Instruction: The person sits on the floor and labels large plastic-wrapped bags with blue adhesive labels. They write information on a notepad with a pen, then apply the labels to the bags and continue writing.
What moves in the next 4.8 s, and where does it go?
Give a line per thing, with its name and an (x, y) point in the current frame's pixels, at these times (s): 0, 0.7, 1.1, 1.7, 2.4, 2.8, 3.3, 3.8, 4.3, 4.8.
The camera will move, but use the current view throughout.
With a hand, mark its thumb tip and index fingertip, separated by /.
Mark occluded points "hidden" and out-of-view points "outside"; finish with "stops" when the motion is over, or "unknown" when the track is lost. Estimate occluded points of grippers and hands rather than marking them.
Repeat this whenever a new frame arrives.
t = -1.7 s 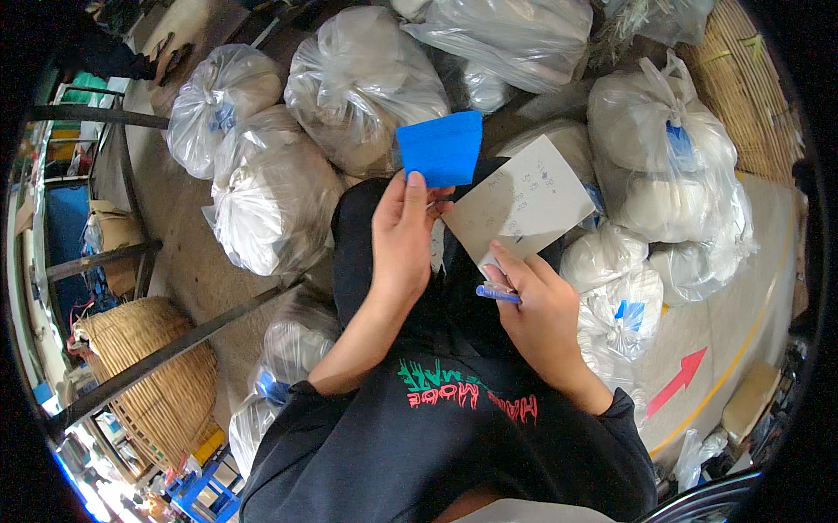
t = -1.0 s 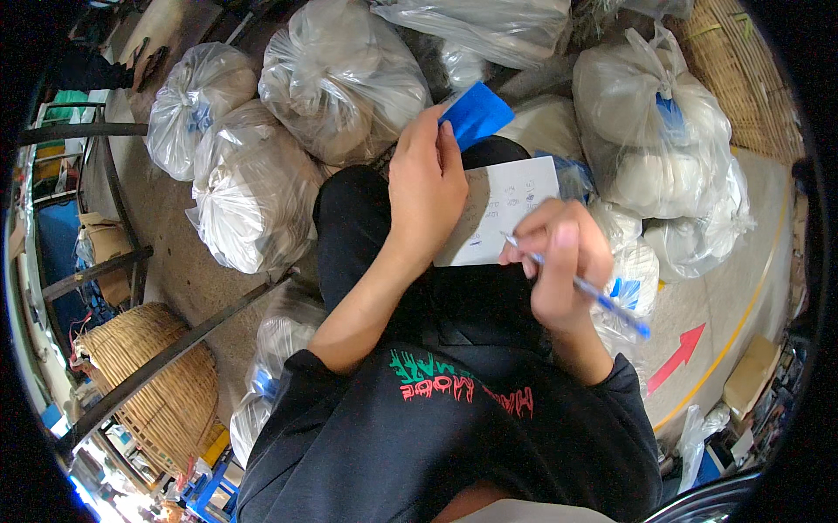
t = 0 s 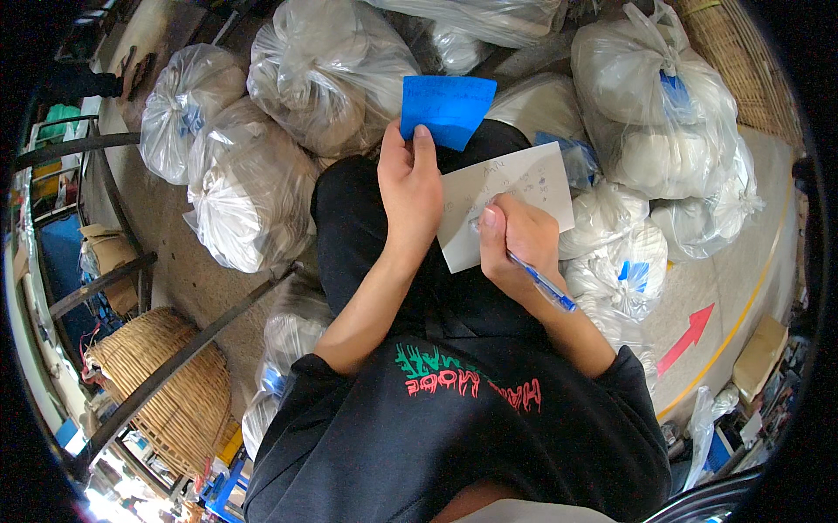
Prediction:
blue paper label: (446, 109) (431, 108) (447, 109) (371, 85) (369, 87) (371, 87) (397, 82) (282, 117) (298, 70) (312, 69)
folded white note paper: (504, 205) (497, 205) (496, 199) (427, 209) (429, 206) (431, 206) (500, 147) (482, 135) stops
blue ballpoint pen: (525, 268) (538, 259) (542, 268) (596, 325) (547, 227) (540, 223) (649, 247) (493, 214) (505, 211) (481, 198)
left hand: (421, 129)/(429, 125) (410, 128)/(412, 123) (417, 138)/(408, 124) (372, 110)/(373, 106) (375, 107)/(377, 92) (378, 106)/(377, 100) (384, 98)/(388, 98) (280, 123)/(283, 132) (313, 62)/(303, 65) (303, 61)/(294, 55)
right hand: (478, 210)/(491, 224) (493, 201)/(494, 221) (503, 219)/(495, 246) (686, 301)/(582, 332) (490, 166)/(495, 189) (486, 163)/(496, 182) (694, 248)/(627, 209) (472, 178)/(464, 165) (476, 181)/(468, 159) (465, 191)/(450, 150)

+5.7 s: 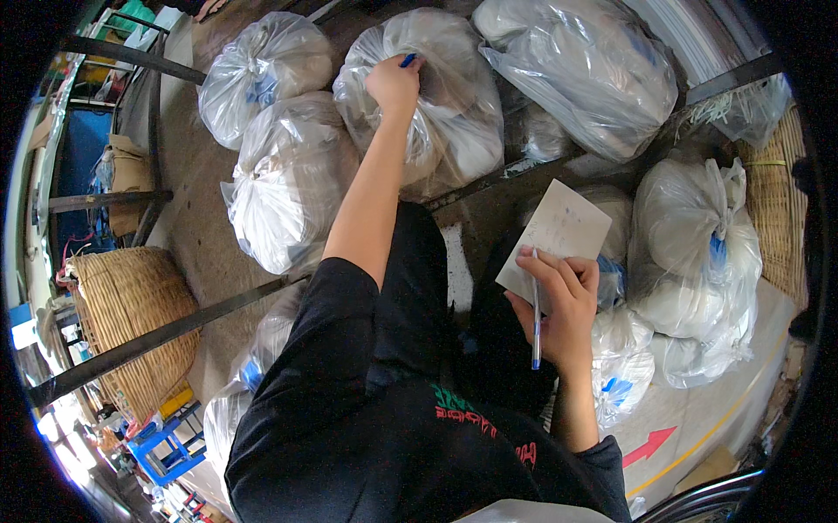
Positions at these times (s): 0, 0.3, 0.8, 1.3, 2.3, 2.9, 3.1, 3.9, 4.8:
blue paper label: (409, 60) (415, 61) (414, 61) (443, 46) stops
folded white note paper: (554, 245) (555, 240) (560, 243) (564, 233) (554, 226) (551, 220) (552, 220) (548, 233) (536, 261)
blue ballpoint pen: (536, 310) (537, 305) (541, 310) (548, 292) (537, 283) (538, 285) (537, 282) (531, 303) (504, 360)
left hand: (419, 61)/(410, 64) (430, 65)/(424, 48) (408, 54)/(409, 51) (414, 67)/(416, 63) (280, 179)/(274, 162) (272, 199)/(272, 169) (275, 199)/(271, 162) (276, 189)/(272, 158) (275, 187)/(270, 187)
right hand: (518, 294)/(526, 258) (519, 290)/(527, 255) (522, 294)/(532, 258) (525, 277)/(534, 242) (518, 266)/(523, 235) (517, 264)/(522, 233) (517, 262)/(521, 231) (515, 282)/(515, 251) (491, 323)/(492, 292)

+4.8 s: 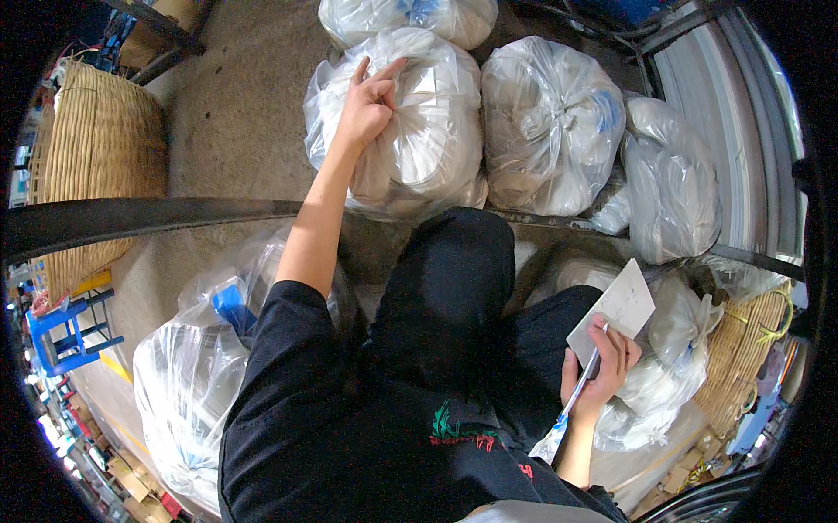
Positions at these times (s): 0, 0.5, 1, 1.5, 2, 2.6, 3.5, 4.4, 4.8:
folded white note paper: (611, 314) (627, 277) (603, 259) (614, 270) (587, 254) (569, 253) (553, 286) (555, 294) (555, 295)
blue ballpoint pen: (580, 380) (610, 327) (585, 307) (625, 340) (651, 320) (637, 312) (602, 310) (598, 314) (597, 315)
left hand: (384, 111)/(381, 107) (382, 108)/(391, 94) (380, 115)/(380, 107) (375, 110)/(372, 103) (372, 108)/(367, 101) (375, 110)/(369, 104) (388, 99)/(413, 61) (392, 99)/(409, 65) (391, 94)/(416, 70)
right hand: (573, 349)/(595, 326) (598, 302)/(615, 280) (574, 284)/(586, 263) (614, 294)/(626, 280) (641, 276)/(644, 258) (620, 267)/(623, 254) (593, 279)/(605, 269) (592, 284)/(605, 272) (591, 286)/(604, 273)

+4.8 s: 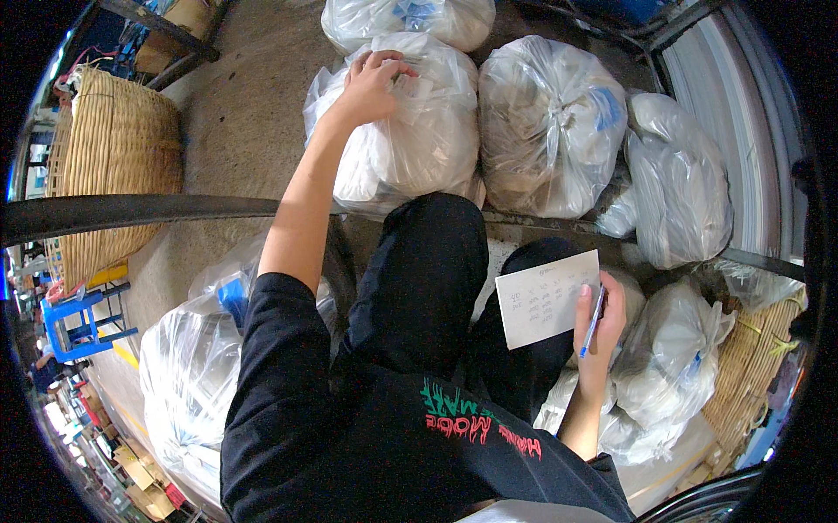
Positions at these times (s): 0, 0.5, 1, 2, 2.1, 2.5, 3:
blue ballpoint pen: (593, 320) (594, 320) (593, 320) (619, 398) (611, 371) (587, 362) (591, 366)
left hand: (388, 98)/(411, 74) (395, 100)/(415, 75) (391, 101)/(414, 74) (539, 284)/(557, 266) (539, 283)/(558, 265) (541, 287)/(560, 269) (541, 290)/(561, 271)
right hand: (587, 290)/(602, 277) (587, 289)/(601, 277) (587, 289)/(601, 276) (622, 335)/(619, 328) (606, 320)/(592, 329) (585, 310)/(576, 325) (585, 312)/(577, 328)

